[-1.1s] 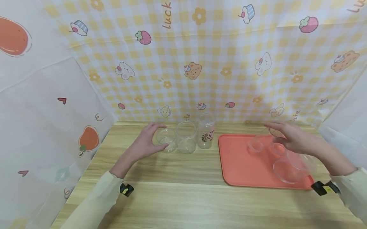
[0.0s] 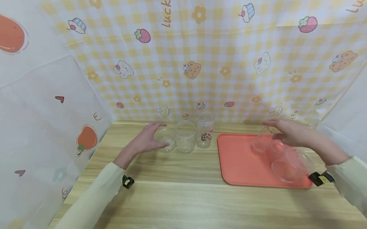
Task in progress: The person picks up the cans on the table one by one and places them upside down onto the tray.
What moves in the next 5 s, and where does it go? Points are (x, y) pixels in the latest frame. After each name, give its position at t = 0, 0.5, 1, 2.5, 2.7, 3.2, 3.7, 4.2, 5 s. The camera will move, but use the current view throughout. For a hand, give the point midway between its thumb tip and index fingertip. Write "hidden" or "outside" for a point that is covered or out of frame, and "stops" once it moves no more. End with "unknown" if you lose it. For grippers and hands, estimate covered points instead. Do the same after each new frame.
short wide clear plastic can: (166, 140) (166, 140) (166, 140) (167, 140) (168, 140) (168, 140) (167, 140) (163, 137) (156, 133)
left hand: (165, 135) (167, 136) (168, 136) (170, 138) (170, 138) (169, 137) (168, 137) (164, 134) (156, 128)
right hand: (266, 131) (265, 131) (263, 132) (263, 133) (264, 132) (265, 129) (269, 132) (271, 134) (275, 134)

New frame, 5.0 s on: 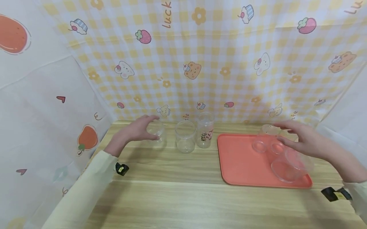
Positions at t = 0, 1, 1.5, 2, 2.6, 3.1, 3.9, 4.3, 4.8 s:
short wide clear plastic can: (156, 133) (153, 122) (155, 119) (160, 116) (165, 115) (170, 113) (173, 114) (176, 114) (179, 115)
left hand: (156, 128) (153, 119) (154, 117) (157, 113) (160, 112) (163, 111) (165, 111) (169, 110) (171, 111)
right hand: (274, 134) (278, 134) (276, 131) (276, 127) (272, 126) (268, 124) (260, 122) (257, 121) (254, 121)

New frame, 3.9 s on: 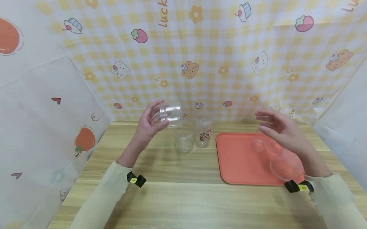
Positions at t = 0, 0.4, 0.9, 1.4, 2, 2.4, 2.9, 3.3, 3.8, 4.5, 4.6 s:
short wide clear plastic can: (171, 114) (173, 114) (177, 115) (179, 118) (182, 120) (183, 120) (184, 120) (184, 121) (185, 122) (190, 123) (191, 124)
left hand: (162, 111) (167, 110) (169, 112) (171, 114) (173, 116) (174, 117) (175, 117) (175, 118) (178, 118) (183, 120) (183, 120)
right hand: (258, 121) (255, 121) (253, 120) (249, 122) unknown

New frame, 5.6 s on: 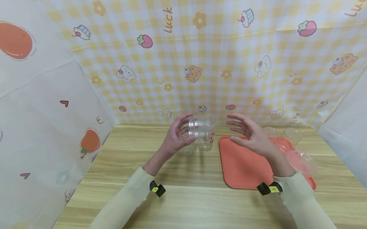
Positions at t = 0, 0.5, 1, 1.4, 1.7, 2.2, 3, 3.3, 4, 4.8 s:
short wide clear plastic can: (200, 128) (203, 129) (207, 131) (210, 131) (211, 131) (212, 133) (220, 135) (224, 135) (227, 136) (230, 136)
left hand: (192, 125) (196, 127) (199, 128) (202, 129) (204, 129) (204, 130) (192, 127) (190, 125) (191, 127) (192, 130)
right hand: (228, 127) (225, 128) (219, 129) (215, 130) (214, 132) (215, 133) (224, 133) (228, 133) (232, 134) (236, 134)

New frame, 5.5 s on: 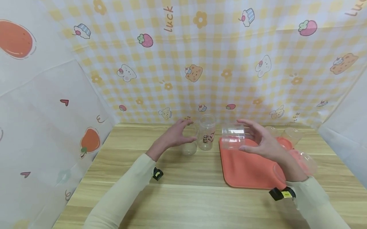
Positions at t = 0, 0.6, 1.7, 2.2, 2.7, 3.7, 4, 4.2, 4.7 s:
short wide clear plastic can: (233, 136) (237, 136) (238, 139) (239, 141) (242, 144) stops
right hand: (238, 135) (241, 134) (242, 138) (243, 140) (243, 144) (240, 142) stops

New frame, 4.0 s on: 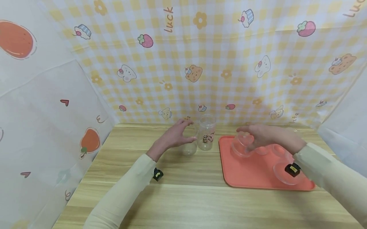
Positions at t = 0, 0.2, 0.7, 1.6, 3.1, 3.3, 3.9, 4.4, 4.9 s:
tall wide clear plastic can: (188, 139) (188, 139) (188, 139) (188, 139) (187, 138) (185, 137) (181, 135) (178, 133) (175, 129)
left hand: (193, 131) (193, 131) (193, 131) (193, 131) (192, 133) (190, 131) (185, 126) (181, 123) (175, 118)
right hand: (240, 142) (239, 142) (238, 143) (236, 140) (237, 137) (237, 136) (245, 134) (253, 132) (258, 132)

